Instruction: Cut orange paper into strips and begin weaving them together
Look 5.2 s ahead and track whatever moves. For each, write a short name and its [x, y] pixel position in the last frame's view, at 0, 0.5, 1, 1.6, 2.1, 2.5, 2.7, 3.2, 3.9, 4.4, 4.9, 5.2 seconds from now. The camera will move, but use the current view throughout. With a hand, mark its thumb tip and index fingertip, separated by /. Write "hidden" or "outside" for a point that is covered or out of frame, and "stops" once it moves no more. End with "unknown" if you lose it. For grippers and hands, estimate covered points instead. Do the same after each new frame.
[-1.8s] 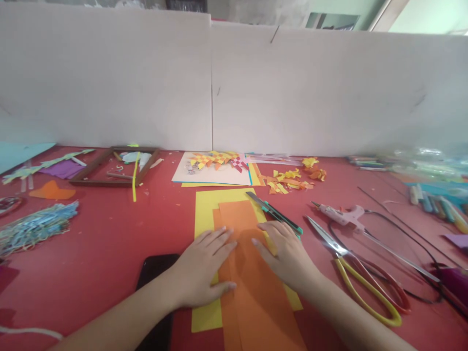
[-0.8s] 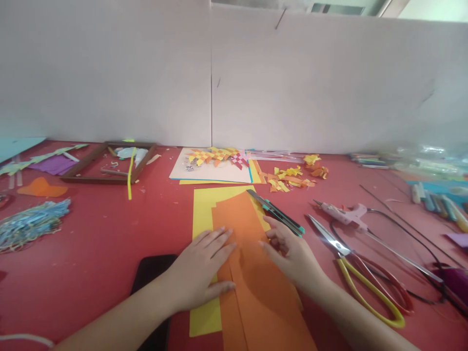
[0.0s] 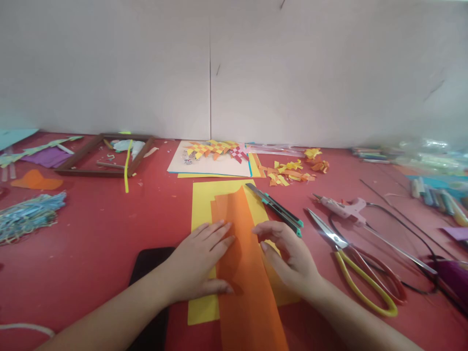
orange paper folded lengthwise: [250, 263] [242, 264] stops
left hand: [235, 295]/[235, 239] [228, 251]/[221, 220] [235, 274]/[236, 227] unknown
right hand: [266, 241]/[258, 230] [242, 268]/[232, 239] [240, 268]/[231, 248] [239, 268]/[229, 248] [238, 268]/[229, 247] stops

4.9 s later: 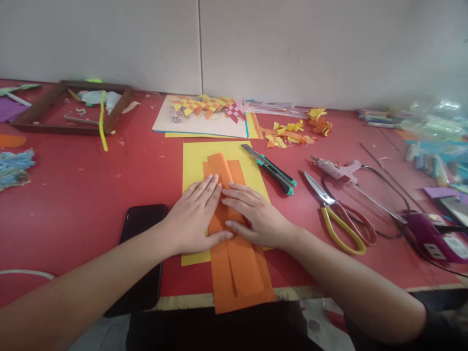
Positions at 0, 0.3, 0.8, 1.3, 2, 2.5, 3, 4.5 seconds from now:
left hand: [233, 235]/[220, 186] [234, 235]/[222, 187] [232, 223]/[221, 187] [225, 212]/[219, 185] [222, 210]/[219, 185] [232, 230]/[225, 184] stops
right hand: [228, 223]/[220, 203] [228, 224]/[219, 203] [229, 223]/[220, 203] [228, 224]/[219, 203] [227, 225]/[221, 201] [228, 224]/[220, 201] [227, 225]/[220, 202] [237, 216]/[228, 206]

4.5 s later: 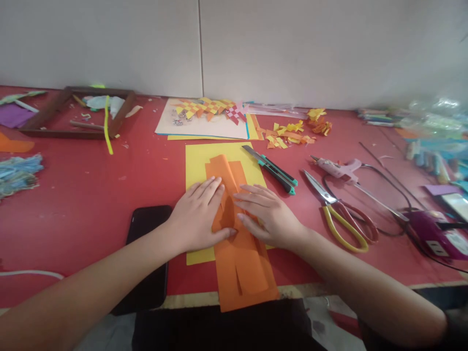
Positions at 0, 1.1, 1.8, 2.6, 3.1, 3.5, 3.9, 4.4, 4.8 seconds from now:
orange paper folded lengthwise: [234, 218] [239, 216] [236, 218] [229, 208] stops
flat orange paper sheet: [224, 248] [224, 248] [224, 248] [221, 235] stops
left hand: [233, 230]/[223, 188] [235, 230]/[223, 185] [237, 231]/[222, 185] [227, 214]/[217, 181] stops
right hand: [240, 216]/[231, 206] [233, 183]/[233, 161] [261, 264]/[263, 208] [239, 199]/[232, 194] [230, 174]/[222, 161] [224, 160]/[217, 151] [224, 168]/[222, 159] [241, 206]/[235, 185] [262, 246]/[246, 210]

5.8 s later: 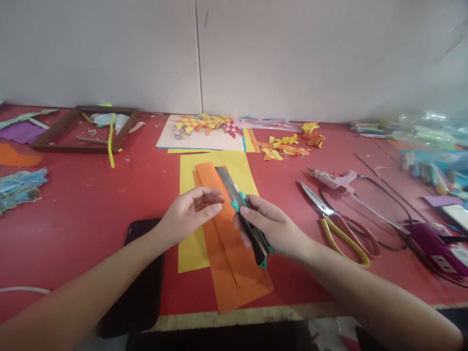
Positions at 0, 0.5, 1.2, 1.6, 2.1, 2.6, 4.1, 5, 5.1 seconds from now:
orange paper folded lengthwise: [224, 220] [224, 220] [224, 220] [224, 220] [225, 219] [220, 218] [213, 211] stops
green and black utility knife: [246, 215] [237, 230] [233, 234] [245, 224] [274, 235] [283, 287] [286, 278] [277, 266] [277, 266]
flat orange paper sheet: [216, 247] [216, 247] [216, 247] [216, 247] [216, 247] [238, 216] [234, 209] stops
left hand: [222, 205]/[222, 196] [218, 209]/[211, 206] [209, 198]/[201, 200] [192, 176]/[197, 184] [236, 260]/[245, 232] [232, 264]/[242, 234] [230, 252]/[241, 242] [238, 264]/[245, 244] [238, 264]/[246, 243]
right hand: [237, 206]/[240, 214] [233, 227]/[238, 238] [231, 233]/[235, 243] [241, 212]/[240, 218] [284, 242]/[265, 225] [309, 292]/[281, 290] [309, 284]/[280, 278] [293, 279]/[266, 264] [295, 279]/[268, 264]

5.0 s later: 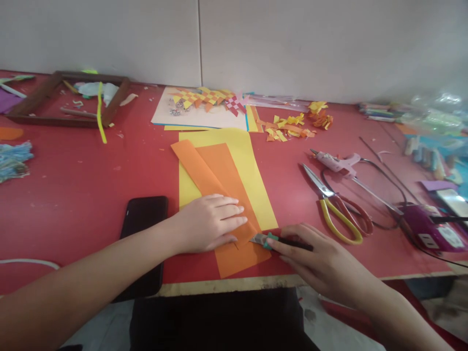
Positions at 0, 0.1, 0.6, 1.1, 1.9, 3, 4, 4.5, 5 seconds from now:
left hand: [238, 240]/[245, 222] [238, 239]/[246, 221] [238, 239]/[247, 218] [238, 239]/[247, 216] [238, 239]/[246, 217] [232, 217]/[230, 184] [234, 225]/[230, 188] unknown
right hand: [290, 253]/[264, 240] [291, 253]/[266, 240] [298, 255]/[273, 242] [296, 253]/[273, 238] [296, 249]/[274, 235] [294, 254]/[271, 242] [285, 254]/[262, 239] stops

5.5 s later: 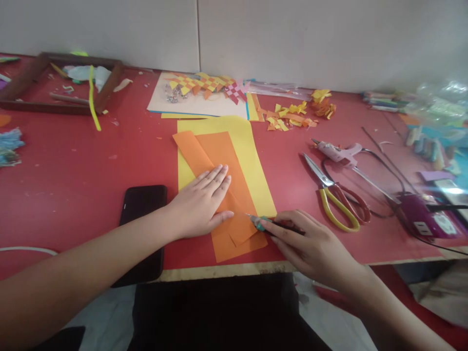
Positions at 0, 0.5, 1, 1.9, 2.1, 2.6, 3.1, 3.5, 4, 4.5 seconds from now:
right hand: [280, 236]/[261, 224] [281, 236]/[262, 222] [276, 232]/[258, 218] [272, 228]/[255, 214] [274, 228]/[258, 215] [279, 236]/[261, 222] [279, 235]/[260, 222] [282, 233]/[262, 222] stops

